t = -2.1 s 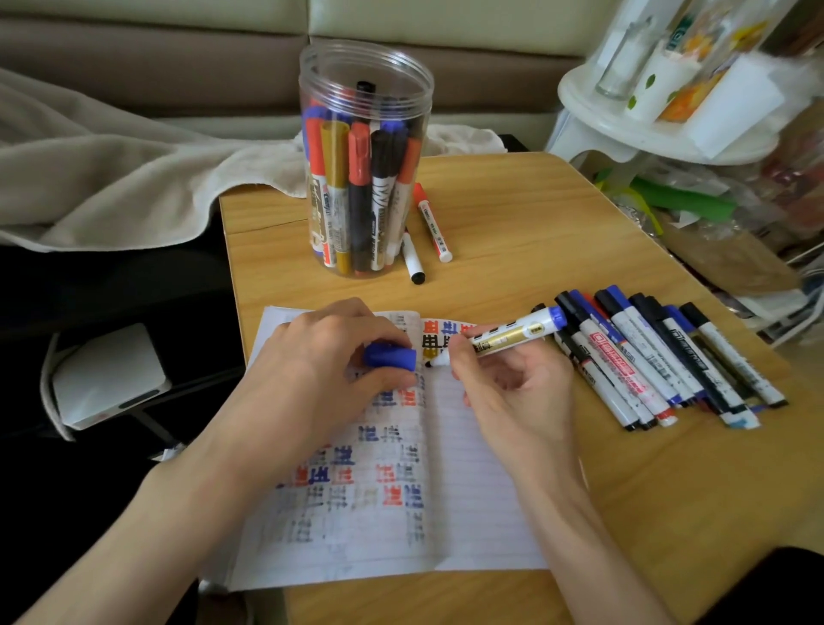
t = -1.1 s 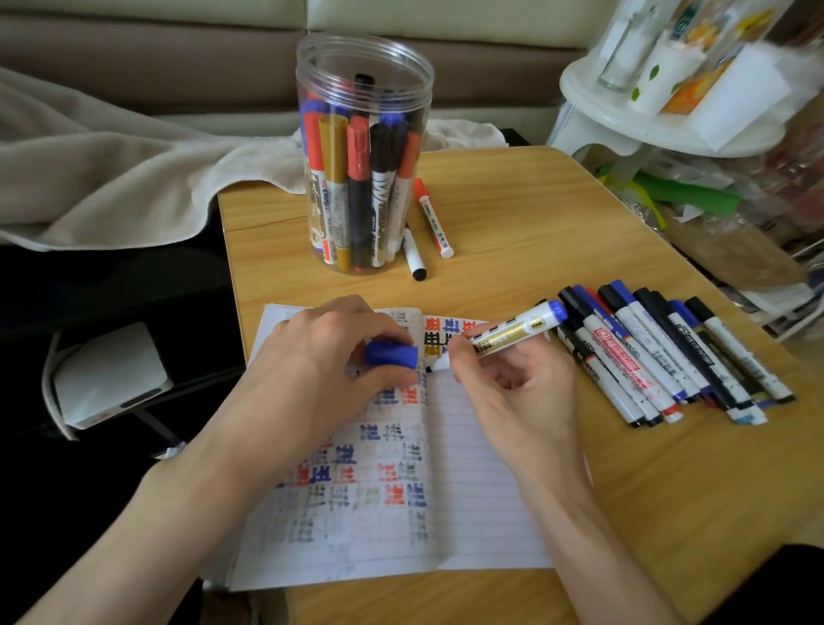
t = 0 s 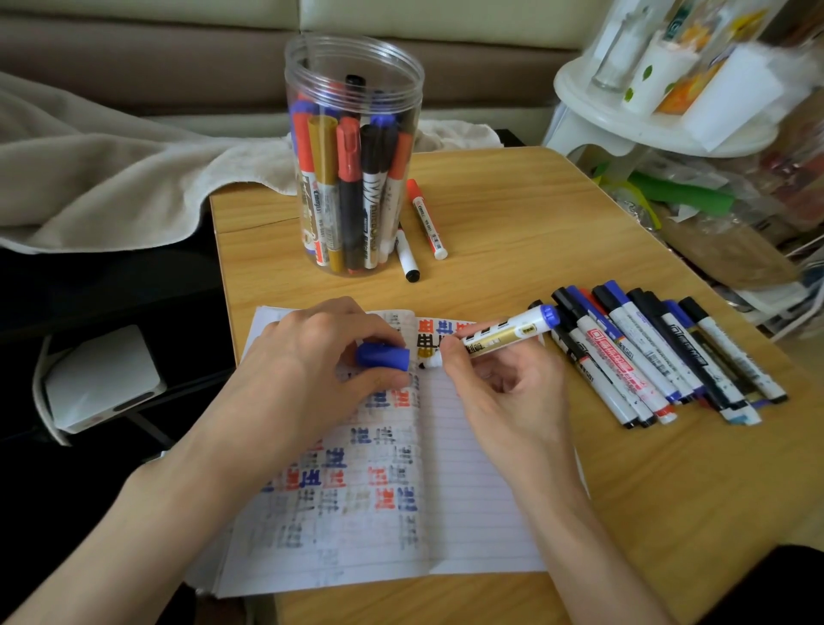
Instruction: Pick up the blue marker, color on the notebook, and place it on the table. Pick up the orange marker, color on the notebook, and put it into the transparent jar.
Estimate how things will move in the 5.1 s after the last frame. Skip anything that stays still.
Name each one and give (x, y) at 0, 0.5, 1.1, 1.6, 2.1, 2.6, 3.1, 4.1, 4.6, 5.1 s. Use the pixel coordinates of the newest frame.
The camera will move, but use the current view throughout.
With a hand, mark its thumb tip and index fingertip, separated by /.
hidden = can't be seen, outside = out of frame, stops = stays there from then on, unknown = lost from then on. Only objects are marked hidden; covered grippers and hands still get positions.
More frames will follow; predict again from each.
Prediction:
blue marker with white and gold barrel: (496, 338) (501, 335) (502, 336) (553, 333) (522, 337) (516, 353) (525, 363) (651, 340) (649, 347) (649, 347)
blue marker cap: (384, 357) (384, 357) (388, 353) (432, 342) (440, 335) (441, 336) (469, 329) (611, 303) stops
orange marker with white barrel: (426, 220) (426, 220) (426, 220) (426, 220) (426, 220) (426, 220) (426, 220) (426, 220) (426, 220) (475, 234)
orange marker cap: (413, 189) (413, 189) (413, 189) (413, 189) (413, 189) (413, 189) (413, 189) (413, 189) (413, 189) (435, 232)
left hand: (414, 375)/(410, 344) (413, 376)/(409, 342) (415, 375)/(412, 340) (463, 360)/(452, 331) (474, 354)/(463, 337) (467, 344)/(469, 329) (490, 350)/(497, 329) (462, 301)/(462, 285) (403, 287)/(404, 259) (409, 323)/(406, 290)
right hand: (447, 343)/(453, 360) (452, 339)/(454, 352) (452, 345)/(459, 361) (520, 333)/(504, 337) (558, 338)/(537, 327) (544, 373)/(536, 340) (534, 382)/(537, 364) (622, 326)/(638, 311) (425, 254)/(441, 230) (510, 234)/(518, 237)

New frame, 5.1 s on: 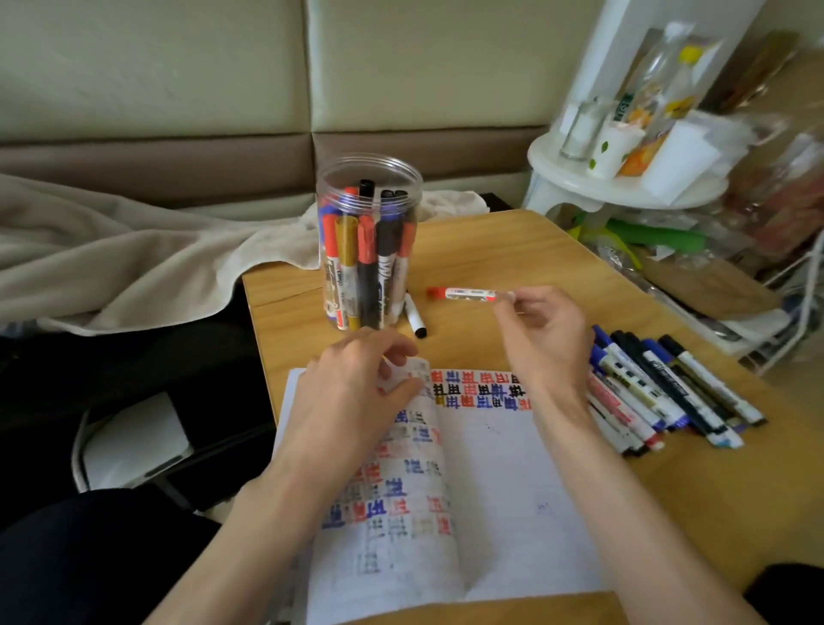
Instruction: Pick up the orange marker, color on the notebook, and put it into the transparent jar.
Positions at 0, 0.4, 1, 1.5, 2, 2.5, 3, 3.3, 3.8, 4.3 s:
orange marker with white barrel: (471, 295) (501, 361) (556, 377) (571, 371) (513, 374) (506, 383) (508, 383) stops
orange marker cap: (436, 294) (447, 365) (485, 384) (437, 411) (400, 409) stops
left hand: (422, 376)/(418, 348) (438, 394)/(442, 330) (498, 384)/(494, 392) (460, 420)/(460, 412) (423, 419)/(414, 403) stops
right hand: (500, 295)/(507, 296) (571, 352)/(562, 352) (531, 373)/(516, 387) (547, 362)/(534, 380) (476, 375)/(481, 395) (465, 384)/(466, 395) (465, 385)/(469, 404) (473, 382)/(479, 408) (473, 385)/(480, 409) (471, 390)/(477, 409)

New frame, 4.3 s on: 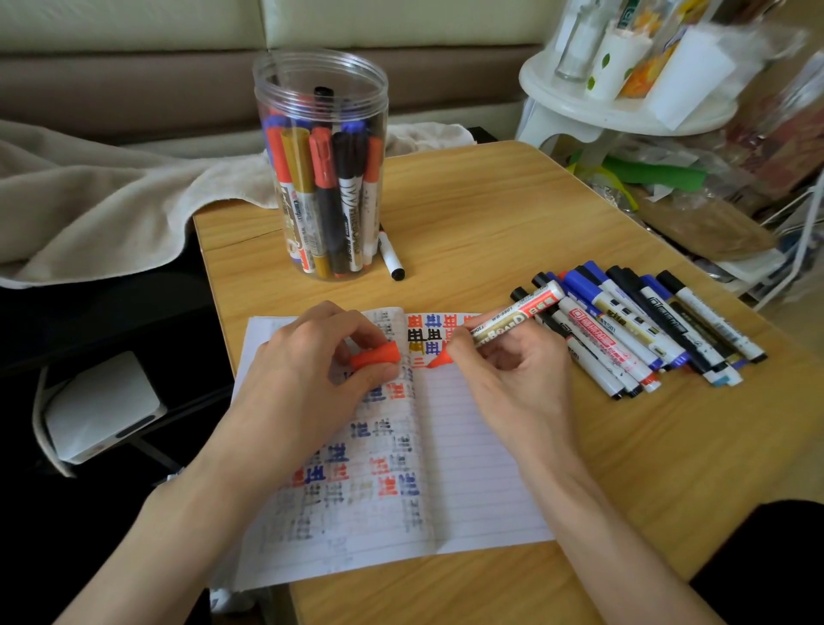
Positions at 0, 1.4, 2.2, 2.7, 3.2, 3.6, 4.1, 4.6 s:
orange marker with white barrel: (501, 323) (495, 327) (498, 329) (525, 320) (514, 322) (474, 322) (465, 328) (426, 291)
orange marker cap: (375, 357) (375, 356) (375, 356) (388, 348) (414, 338) (404, 324) (396, 322) (388, 259)
left hand: (399, 368)/(388, 348) (399, 367)/(388, 349) (400, 366)/(389, 348) (410, 360)/(401, 343) (431, 353)/(431, 327) (423, 335)/(426, 315) (419, 324)/(424, 310) (419, 275)/(407, 276)
right hand: (453, 332)/(460, 352) (447, 331)/(449, 351) (446, 342)/(452, 347) (478, 325)/(481, 314) (474, 333)/(473, 328) (506, 321)/(498, 310) (494, 337)/(486, 321) (413, 307)/(415, 278)

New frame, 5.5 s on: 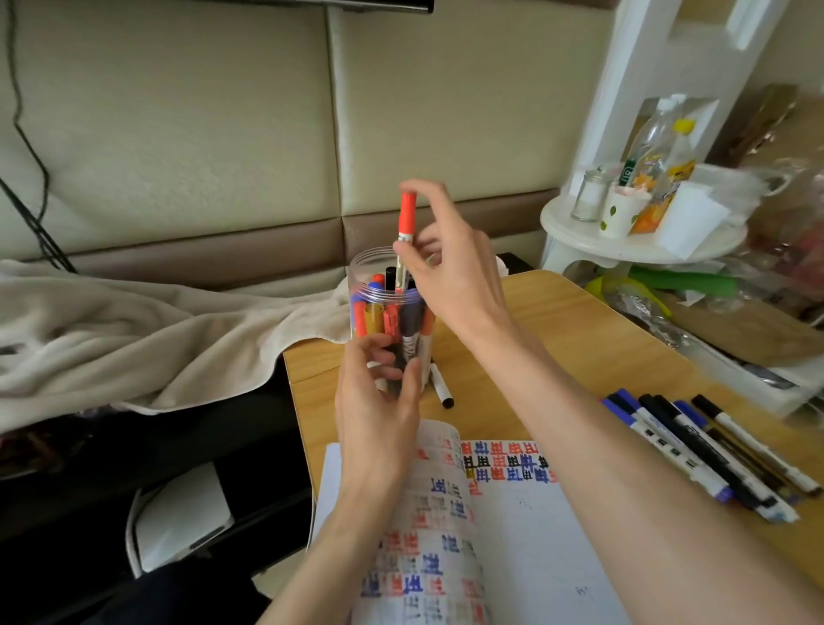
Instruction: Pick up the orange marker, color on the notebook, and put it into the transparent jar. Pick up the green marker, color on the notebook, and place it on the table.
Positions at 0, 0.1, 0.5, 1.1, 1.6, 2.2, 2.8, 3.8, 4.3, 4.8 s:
orange marker with white barrel: (404, 245) (401, 271) (392, 314) (392, 314) (392, 314) (391, 306) (379, 316) hidden hidden hidden
orange marker cap: (407, 211) (403, 237) (390, 283) (390, 283) (390, 283) (393, 275) (383, 280) stops
white marker with black and green markings: (439, 383) (439, 383) (439, 383) (439, 383) (439, 383) (439, 383) (439, 383) (538, 411) (575, 451) (607, 442)
white marker cap: hidden hidden hidden hidden hidden hidden hidden (477, 425) (514, 469) (463, 454)
left hand: (416, 357)/(395, 340) (413, 355)/(390, 336) (417, 363)/(392, 343) (417, 374)/(396, 354) (471, 439)/(455, 412) (464, 463)/(442, 413) (459, 461)/(443, 421) (500, 447)/(490, 397) (524, 473)/(537, 501) (478, 451)/(473, 464)
right hand: (398, 242)/(404, 192) (397, 238)/(400, 229) (400, 261)/(391, 247) (377, 335)/(393, 268) (377, 331)/(390, 275) (372, 328)/(394, 249) (394, 330)/(427, 253) (577, 395)/(573, 399) (539, 439)/(530, 464) (575, 437)/(566, 442)

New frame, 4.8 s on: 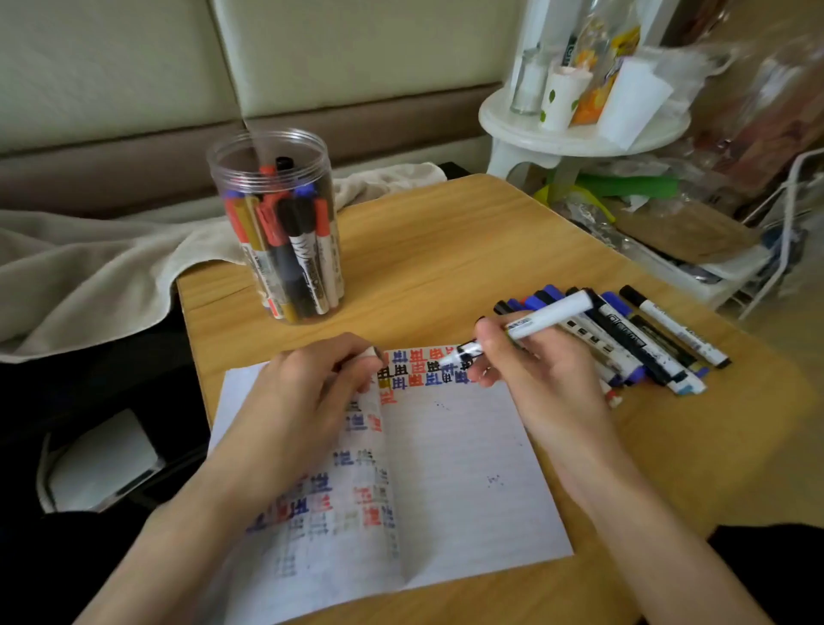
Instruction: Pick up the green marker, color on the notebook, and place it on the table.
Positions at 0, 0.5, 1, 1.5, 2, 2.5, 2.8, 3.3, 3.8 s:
white marker with black and green markings: (518, 330) (466, 349) (463, 356) (469, 356) (470, 356) (473, 355) (464, 361) stops
white marker cap: (362, 360) (343, 386) stops
left hand: (375, 353)/(377, 369) (359, 394)/(361, 382) (361, 393)/(363, 382) (364, 396)/(367, 380) stops
right hand: (486, 329)/(479, 337) (423, 369)/(431, 359) (422, 372)/(430, 362) (426, 373)/(436, 364) (427, 375)/(436, 364) (430, 377)/(439, 365) (420, 374)/(427, 365) stops

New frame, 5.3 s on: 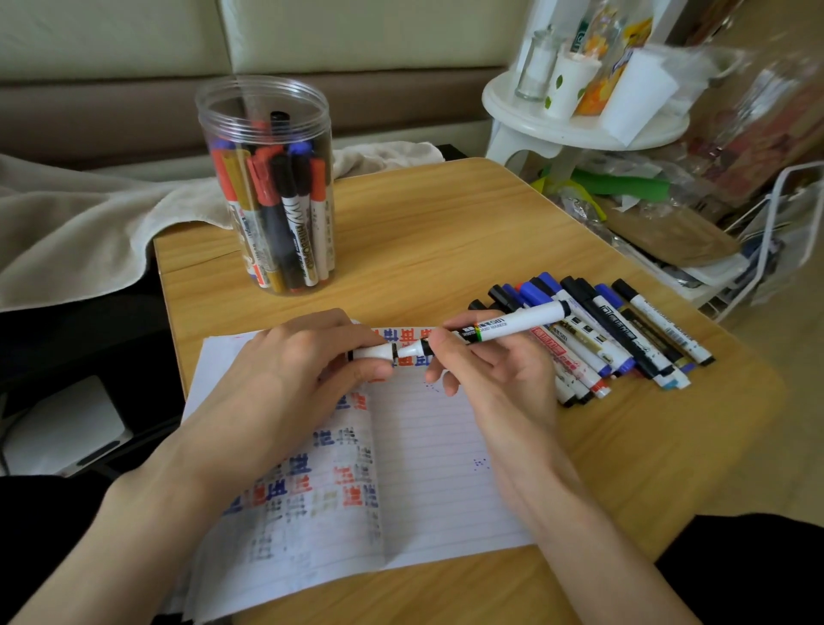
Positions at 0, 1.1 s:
white marker with black and green markings: (489, 329) (439, 358)
right hand: (436, 339)/(442, 330) (461, 365)/(452, 343)

